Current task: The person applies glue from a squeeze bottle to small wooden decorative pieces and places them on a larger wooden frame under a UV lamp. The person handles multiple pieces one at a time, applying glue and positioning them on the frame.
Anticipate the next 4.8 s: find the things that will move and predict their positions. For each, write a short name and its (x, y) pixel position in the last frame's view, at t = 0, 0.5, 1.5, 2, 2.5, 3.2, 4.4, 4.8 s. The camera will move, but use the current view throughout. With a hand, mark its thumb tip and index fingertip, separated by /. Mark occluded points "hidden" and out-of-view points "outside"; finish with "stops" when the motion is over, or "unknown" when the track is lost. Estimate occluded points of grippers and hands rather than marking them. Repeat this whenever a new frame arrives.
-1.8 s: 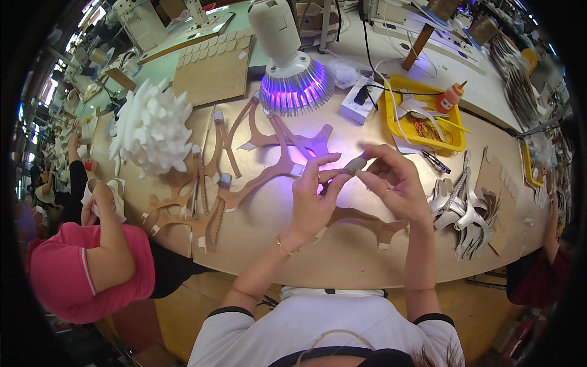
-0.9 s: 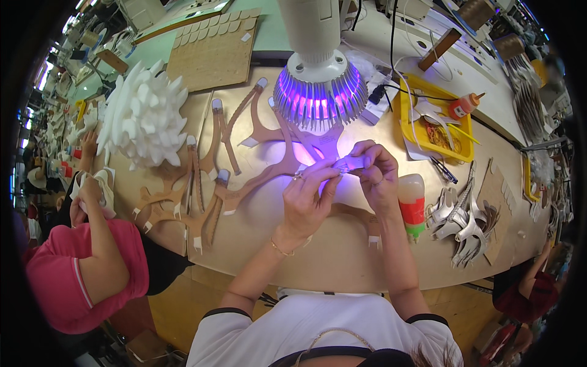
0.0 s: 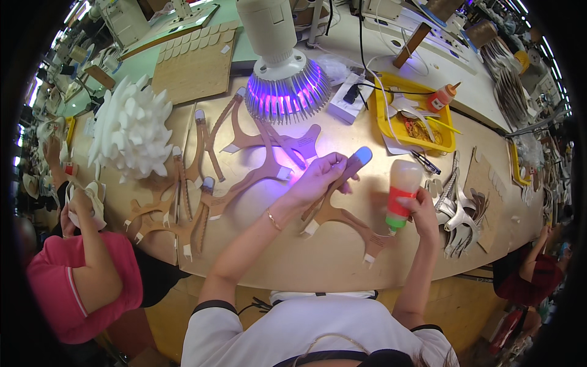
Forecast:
glue squeeze bottle with red label and green cap: (402, 195) (463, 169) (372, 197) (374, 195) (385, 183) (393, 184) (375, 208) (380, 208)
tan branched cutout piece with gray tip: (328, 210) (321, 233) (311, 248) (313, 249) (314, 250) (312, 247) (318, 248) (317, 248)
left hand: (346, 160)/(353, 166) (324, 184)/(323, 182) (324, 184)/(321, 183) (322, 184)/(321, 184) (323, 187)/(323, 187) (321, 183)/(325, 186) stops
right hand: (398, 200)/(400, 192) (448, 168)/(476, 155) (343, 192)/(382, 173) (343, 188)/(367, 171) (355, 178)/(373, 162) (361, 173)/(378, 162) (334, 204)/(372, 184) (341, 204)/(378, 183)

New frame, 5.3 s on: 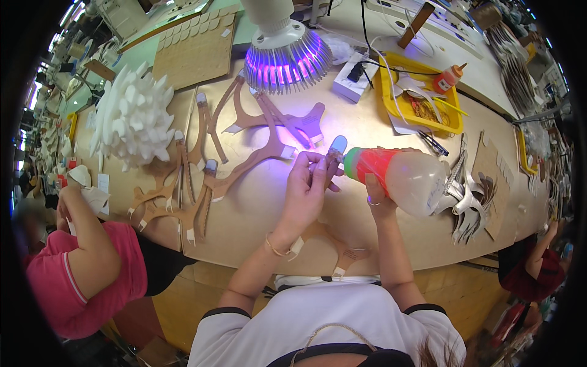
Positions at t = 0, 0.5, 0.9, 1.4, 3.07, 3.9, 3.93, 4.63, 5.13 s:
glue squeeze bottle with red label and green cap: (396, 175) (398, 174) (392, 187) (403, 179) (487, 264) (481, 276) (482, 273) (435, 218) (382, 190)
tan branched cutout piece with gray tip: (319, 229) (318, 231) (320, 232) (318, 236) (272, 223) stops
tan branched cutout piece with gray tip: hidden hidden hidden hidden (474, 203) (468, 199) (461, 185) (331, 217) (322, 227)
left hand: (323, 159)/(327, 161) (323, 162)/(326, 164) (325, 161)/(328, 163) (325, 166)/(329, 168) (416, 198)/(423, 189) (460, 180)/(463, 170) (452, 178)/(454, 169) (317, 209)/(318, 203) (310, 220)/(313, 213)
right hand: (353, 171)/(396, 146) (360, 174)/(391, 149) (348, 186)/(381, 160) (357, 178)/(396, 152) (491, 275)/(495, 254) (484, 287)/(488, 264) (485, 283)/(489, 258) (437, 238)/(418, 181) (383, 214)/(365, 184)

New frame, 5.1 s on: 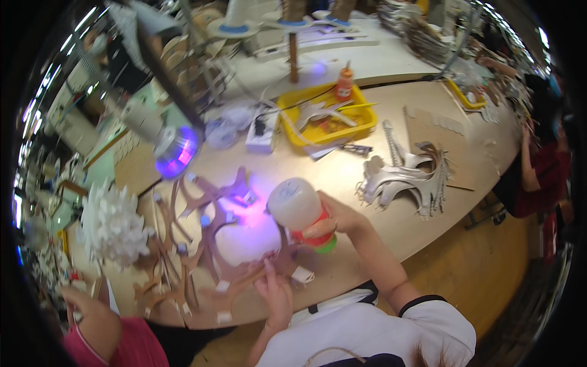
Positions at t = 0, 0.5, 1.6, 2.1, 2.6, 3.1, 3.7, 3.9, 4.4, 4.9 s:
glue squeeze bottle with red label and green cap: (303, 213) (304, 197) (281, 223) (271, 288) (341, 252) (451, 125) (339, 157) (277, 177) (278, 165) (267, 168)
tan branched cutout piece with gray tip: (213, 268) (213, 268) (213, 268) (228, 270) (297, 234) (412, 93) (394, 101) stops
tan branched cutout piece with gray tip: (280, 264) (288, 261) (213, 276) (165, 306) (216, 268) (271, 263) (270, 244) (259, 238) (254, 230) (248, 228)
left hand: (267, 262)/(269, 256) (295, 278)/(293, 286) (227, 277)/(227, 261) (164, 309)/(170, 301) (218, 272)/(224, 267) (270, 237)/(276, 235) (263, 212)/(271, 205) (263, 214)/(265, 203) (268, 212)/(255, 198) (256, 211)/(246, 199)
right hand: (309, 232)/(289, 214) (316, 192)/(271, 192) (291, 224)/(263, 220) (288, 299)/(282, 279) (347, 274)/(347, 246) (448, 134)/(451, 119) (351, 168)/(315, 147) (287, 184)/(257, 170) (303, 157)/(255, 160) (289, 162)/(244, 164)

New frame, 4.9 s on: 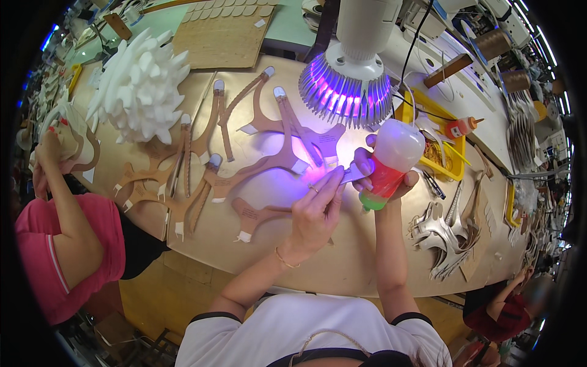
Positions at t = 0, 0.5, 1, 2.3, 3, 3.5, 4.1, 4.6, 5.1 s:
glue squeeze bottle with red label and green cap: (391, 163) (424, 168) (392, 174) (388, 163) (402, 164) (411, 164) (397, 157) (396, 180) (398, 189)
tan branched cutout piece with gray tip: (328, 204) (306, 231) (317, 235) (315, 230) stops
left hand: (341, 187)/(340, 169) (331, 186)/(338, 190) (338, 194)/(339, 201) (334, 198)/(337, 204) (327, 196)/(336, 201) stops
right hand: (415, 177)/(368, 137) (440, 178)/(418, 138) (350, 184)/(368, 166) (354, 167)/(377, 149) (368, 170)/(388, 149) (381, 169)/(403, 150) (359, 161)/(383, 142) (355, 187)/(371, 171) (358, 192)/(366, 181)

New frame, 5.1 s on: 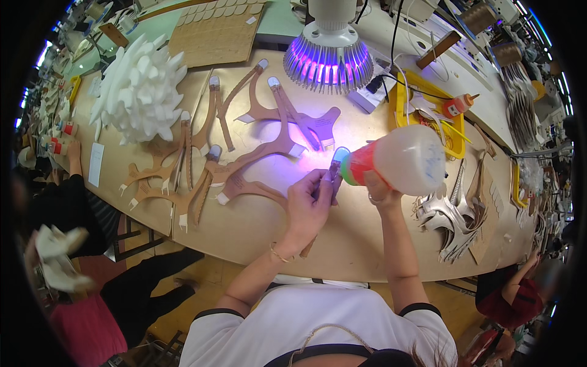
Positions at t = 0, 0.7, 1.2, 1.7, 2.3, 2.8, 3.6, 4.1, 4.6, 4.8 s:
glue squeeze bottle with red label and green cap: (394, 162) (401, 147) (404, 152) (415, 173) (450, 222) (444, 265) (443, 266) (449, 265) (455, 266) (456, 274)
tan branched cutout piece with gray tip: (314, 209) (312, 211) (311, 217) (304, 233) (321, 222) (322, 223) (469, 178) (476, 176) stops
tan branched cutout piece with gray tip: hidden hidden hidden hidden hidden (452, 220) (452, 220) (452, 220) (462, 232) (464, 227)
left hand: (327, 174)/(336, 180) (326, 181)/(334, 184) (325, 186)/(334, 190) (323, 209)/(330, 207) (343, 215)/(344, 203) (335, 227)/(336, 214) (488, 182)/(486, 171) (454, 211)/(457, 201) (454, 233)/(462, 225) (451, 225)/(453, 219)
right hand: (354, 168)/(361, 156) (372, 156)/(389, 138) (376, 158)/(393, 141) (401, 171)/(422, 159) (440, 219)/(460, 217) (445, 268)/(447, 255) (445, 268)/(445, 263) (453, 268)/(453, 263) (462, 273)/(462, 262) (463, 283)/(463, 268)

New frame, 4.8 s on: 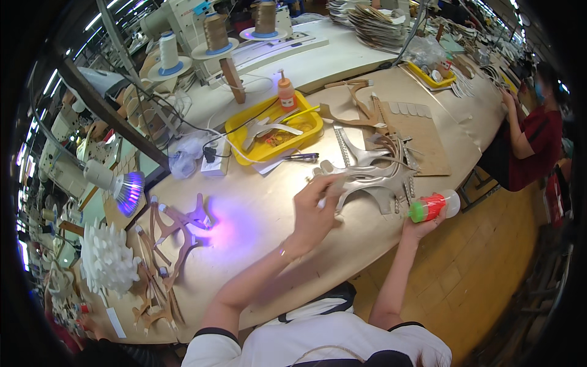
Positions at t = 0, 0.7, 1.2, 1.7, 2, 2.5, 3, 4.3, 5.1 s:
glue squeeze bottle with red label and green cap: (433, 206) (415, 203) (309, 205) (238, 204) (229, 195) (220, 202) (265, 219) (240, 198) (220, 213)
tan branched cutout piece with gray tip: (353, 179) (268, 258) (259, 257) (221, 255) (218, 248) (211, 248) (222, 256) (245, 276) (245, 276)
left hand: (338, 191)/(338, 184) (261, 233)/(252, 225) (249, 234)/(245, 228) (219, 238)/(209, 236) (212, 231)/(203, 229) (203, 234)/(197, 229) (202, 232)/(206, 229) (225, 233)/(228, 233) (224, 233)/(225, 235)
right hand: (447, 207)/(436, 194) (431, 200)/(413, 184) (333, 196)/(291, 187) (255, 189)/(221, 196) (245, 176)/(209, 190) (234, 181)/(202, 196) (273, 199)/(252, 214) (223, 216)/(232, 189) (205, 228)/(205, 218)

